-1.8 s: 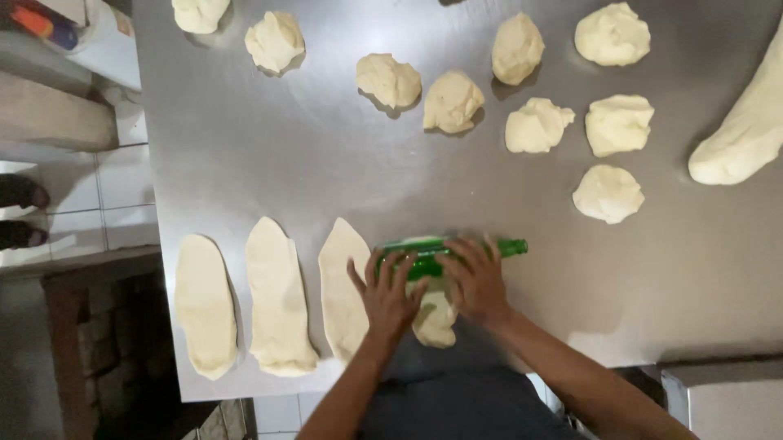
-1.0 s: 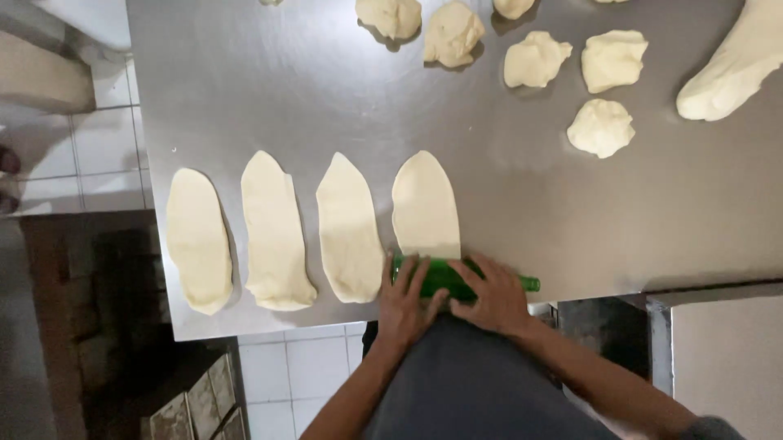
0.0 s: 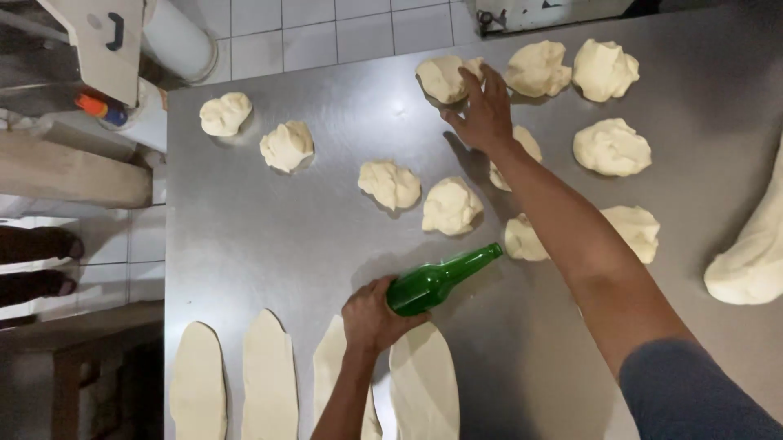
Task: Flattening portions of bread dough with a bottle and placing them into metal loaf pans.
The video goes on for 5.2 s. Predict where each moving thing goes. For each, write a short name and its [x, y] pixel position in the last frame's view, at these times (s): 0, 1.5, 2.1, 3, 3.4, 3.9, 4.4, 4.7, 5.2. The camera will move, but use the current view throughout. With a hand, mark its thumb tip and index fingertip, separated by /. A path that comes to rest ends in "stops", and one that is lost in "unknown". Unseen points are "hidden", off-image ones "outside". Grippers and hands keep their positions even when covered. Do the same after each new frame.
green glass bottle: [434, 282] outside [531, 383] [548, 411] outside [529, 345] [469, 353] outside outside
bread dough portion: [476, 73] [501, 419] [509, 415] [509, 394] [508, 383] [508, 415] [505, 396] stops
bread dough portion: [621, 305] [621, 305] [621, 305] [621, 305] [621, 305] [621, 305] [611, 297] [629, 358] outside
left hand: [426, 317]/[396, 279] outside [522, 369]/[510, 351] [521, 383]/[492, 346] outside [517, 378]/[490, 328] [497, 405]/[471, 370] outside outside
right hand: [445, 119]/[459, 77] outside [533, 358]/[534, 354] [543, 400]/[543, 380] outside [518, 336]/[515, 310] [623, 341]/[621, 311] [683, 384]/[632, 351] outside

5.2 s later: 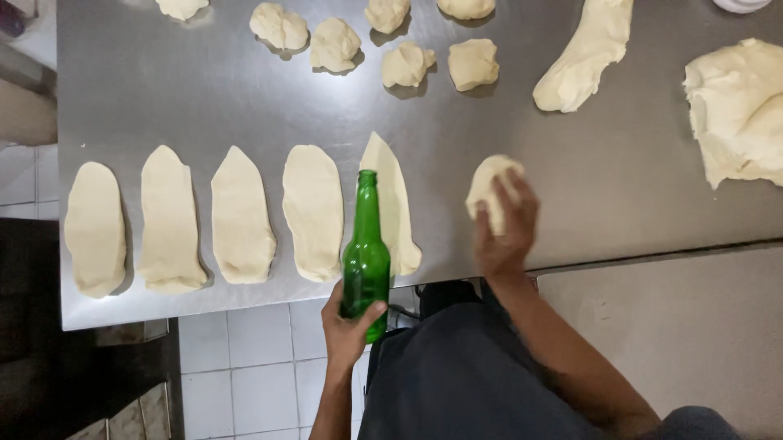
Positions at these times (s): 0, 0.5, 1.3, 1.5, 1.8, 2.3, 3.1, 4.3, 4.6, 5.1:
green glass bottle: [366, 263] [479, 204] [468, 97] [481, 136] [487, 238] [477, 131] [615, 205] [624, 204] stops
bread dough portion: [494, 192] [461, 198] [458, 168] [462, 178] [458, 183] [468, 192] [460, 191] [463, 162] [456, 162] [453, 136]
left hand: [383, 299]/[364, 271] [474, 221]/[475, 183] [455, 93]/[441, 82] [458, 109]/[441, 101] [475, 253]/[466, 219] [484, 155]/[468, 108] [494, 265]/[490, 219] [451, 146]/[444, 130] [460, 160]/[448, 141] [447, 106]/[442, 99]
right hand: [470, 206]/[483, 180] [486, 198]/[484, 183] [465, 85]/[464, 83] [475, 122]/[480, 123] [487, 253]/[482, 215] [486, 116]/[478, 106] [578, 203]/[633, 184] [489, 133]/[483, 125] [473, 151]/[470, 140] [470, 98]/[462, 93]

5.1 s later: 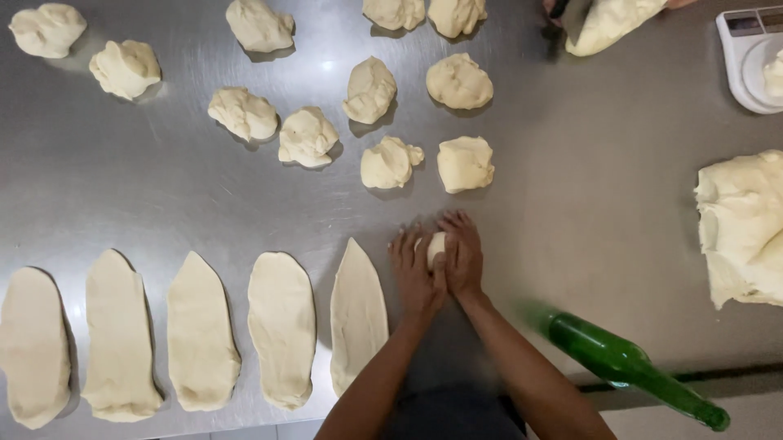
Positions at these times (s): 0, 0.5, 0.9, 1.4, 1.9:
bread dough portion: [358, 315] [358, 315] [360, 325] [361, 316] [358, 290]
bread dough portion: [437, 251] [454, 253] [451, 281] stops
left hand: [428, 243]/[424, 227] [447, 248]/[444, 234] [376, 417]/[364, 352] [368, 404]/[355, 364] [346, 328]/[343, 299]
right hand: [455, 228]/[447, 214] [476, 238]/[464, 239] [385, 395]/[388, 352] [356, 384]/[360, 356] [372, 319]/[373, 295]

